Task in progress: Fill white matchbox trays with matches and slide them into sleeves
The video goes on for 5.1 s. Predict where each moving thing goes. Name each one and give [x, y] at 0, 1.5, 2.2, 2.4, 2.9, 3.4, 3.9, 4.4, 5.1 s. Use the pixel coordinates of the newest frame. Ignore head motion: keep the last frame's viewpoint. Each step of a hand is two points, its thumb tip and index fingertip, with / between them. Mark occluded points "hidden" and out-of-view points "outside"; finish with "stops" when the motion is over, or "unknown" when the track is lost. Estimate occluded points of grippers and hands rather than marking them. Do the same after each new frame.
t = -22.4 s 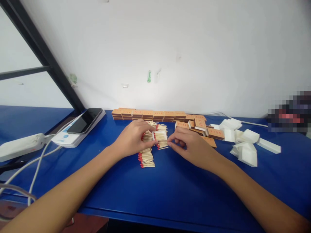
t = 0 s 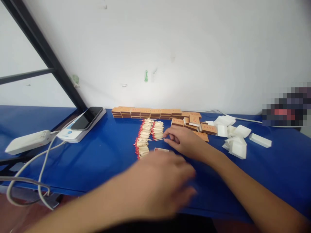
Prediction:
white matchbox tray: [161, 150] [160, 148] [160, 148] [159, 148] [160, 148] [161, 143] [159, 132] stops
orange matchbox sleeve: [194, 120] [194, 120] [194, 120] [194, 120] [194, 120] [195, 118] [189, 121] [173, 134] [170, 131]
left hand: [211, 214]/[198, 204] [157, 157]/[153, 145] [157, 156]/[152, 147] [156, 156]/[153, 147] [156, 155]/[154, 145] [158, 149]/[157, 141] [157, 139]/[152, 133] stops
right hand: [167, 141]/[166, 142] [167, 141]/[168, 144] [164, 144]/[162, 146] [161, 146]/[158, 151] [167, 140]/[166, 143] [189, 122]/[192, 114] [184, 127]/[183, 117] [176, 140]/[171, 132] [171, 137]/[168, 128]

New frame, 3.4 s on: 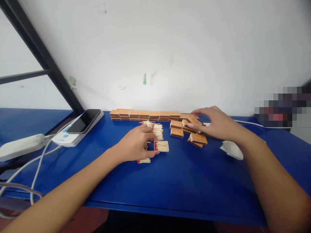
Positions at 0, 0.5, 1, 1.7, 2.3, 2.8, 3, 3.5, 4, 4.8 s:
white matchbox tray: [161, 146] [159, 135] [160, 137] [159, 135] [158, 131] [154, 138] [154, 137] hidden hidden hidden
orange matchbox sleeve: [194, 121] [189, 124] [174, 137] [171, 134] [169, 131] [162, 137] [163, 136] [189, 111] [184, 113] [184, 113]
left hand: [159, 152]/[157, 144] [157, 142]/[152, 136] [157, 144]/[154, 136] [157, 143]/[154, 135] [157, 139]/[156, 128] [160, 148]/[157, 135] [160, 144]/[157, 135] [156, 131]/[152, 126] [153, 127]/[149, 125] [150, 127]/[149, 127]
right hand: [188, 124]/[191, 117] [184, 129]/[183, 119] [176, 143]/[171, 135] [172, 140]/[168, 131] [168, 139]/[167, 127] [166, 147]/[163, 131] [166, 147]/[164, 130] [186, 114]/[189, 107] [183, 115]/[185, 111] [210, 128]/[216, 125]

